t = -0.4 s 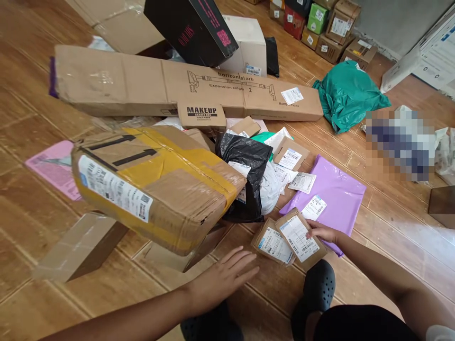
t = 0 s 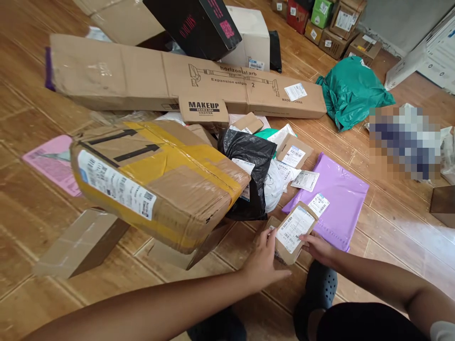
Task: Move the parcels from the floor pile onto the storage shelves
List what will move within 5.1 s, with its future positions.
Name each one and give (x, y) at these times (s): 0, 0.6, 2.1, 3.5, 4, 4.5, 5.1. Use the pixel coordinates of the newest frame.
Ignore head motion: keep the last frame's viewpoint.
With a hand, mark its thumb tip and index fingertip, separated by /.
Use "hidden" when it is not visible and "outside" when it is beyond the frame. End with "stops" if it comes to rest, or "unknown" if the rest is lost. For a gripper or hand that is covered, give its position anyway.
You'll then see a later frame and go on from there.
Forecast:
small narrow brown box with barcode label: (295, 232) (288, 261) hidden hidden hidden (314, 219) (308, 232)
flat brown box with white label: (294, 154) (292, 155) (290, 253) (290, 234) (293, 240) hidden hidden
brown mailer box with blue-white label: (247, 123) (247, 123) (247, 123) (271, 123) (320, 200) (290, 234) (282, 235)
left hand: (287, 274)/(277, 230) (259, 265)/(294, 237) (264, 284)/(287, 262) (291, 241)/(291, 234) (280, 256)/(286, 250) (285, 264)/(280, 216) (279, 252)/(270, 213)
right hand: (299, 238)/(295, 227) (292, 164)/(304, 156) (290, 248)/(289, 232) (275, 143)/(269, 123) (329, 216)/(316, 199) (321, 238)/(329, 215) (310, 249)/(316, 213)

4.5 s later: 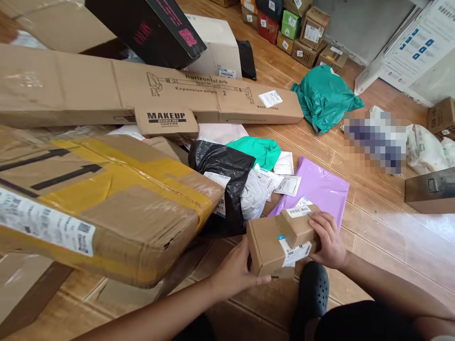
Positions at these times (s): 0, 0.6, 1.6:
small narrow brown box with barcode label: (299, 225) (293, 240) (295, 232)
brown mailer box with blue-white label: (274, 245) (265, 248) (267, 248)
left hand: (270, 280)/(264, 227) (261, 268)/(252, 225) (258, 270)/(250, 225)
right hand: (306, 245)/(311, 220) (295, 259)/(298, 220) (297, 260)/(295, 217)

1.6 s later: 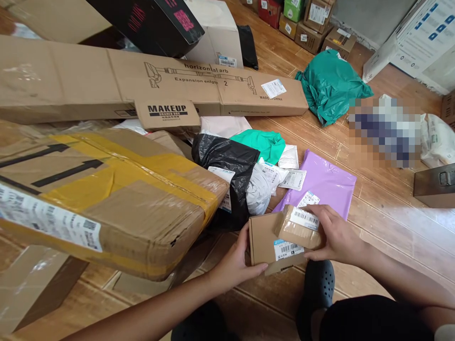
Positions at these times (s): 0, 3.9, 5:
small narrow brown box with barcode label: (301, 226) hidden (258, 243)
brown mailer box with blue-white label: (274, 242) (277, 236) (265, 276)
brown box with red-printed tape: hidden (230, 152) (310, 237)
left hand: (265, 263)/(256, 219) (275, 261)/(280, 250) (262, 252)/(258, 219)
right hand: (304, 254)/(301, 211) (260, 165)/(239, 157) (335, 216)/(317, 226)

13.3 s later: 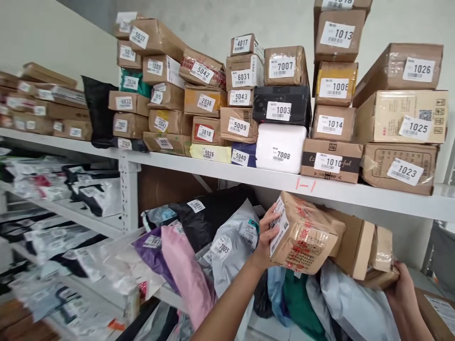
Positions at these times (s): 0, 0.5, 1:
small narrow brown box with barcode label: (334, 230) (270, 200) (258, 212)
flat brown box with white label: (380, 275) (316, 230) (304, 220)
brown mailer box with blue-white label: (353, 244) (284, 207) (274, 210)
brown box with red-printed tape: (302, 233) (250, 198) (238, 218)
left hand: (287, 258)/(275, 231) (245, 201)/(240, 198) (238, 229)/(225, 205)
right hand: (389, 261)/(386, 259) (320, 216)/(324, 217) (295, 233)/(305, 203)

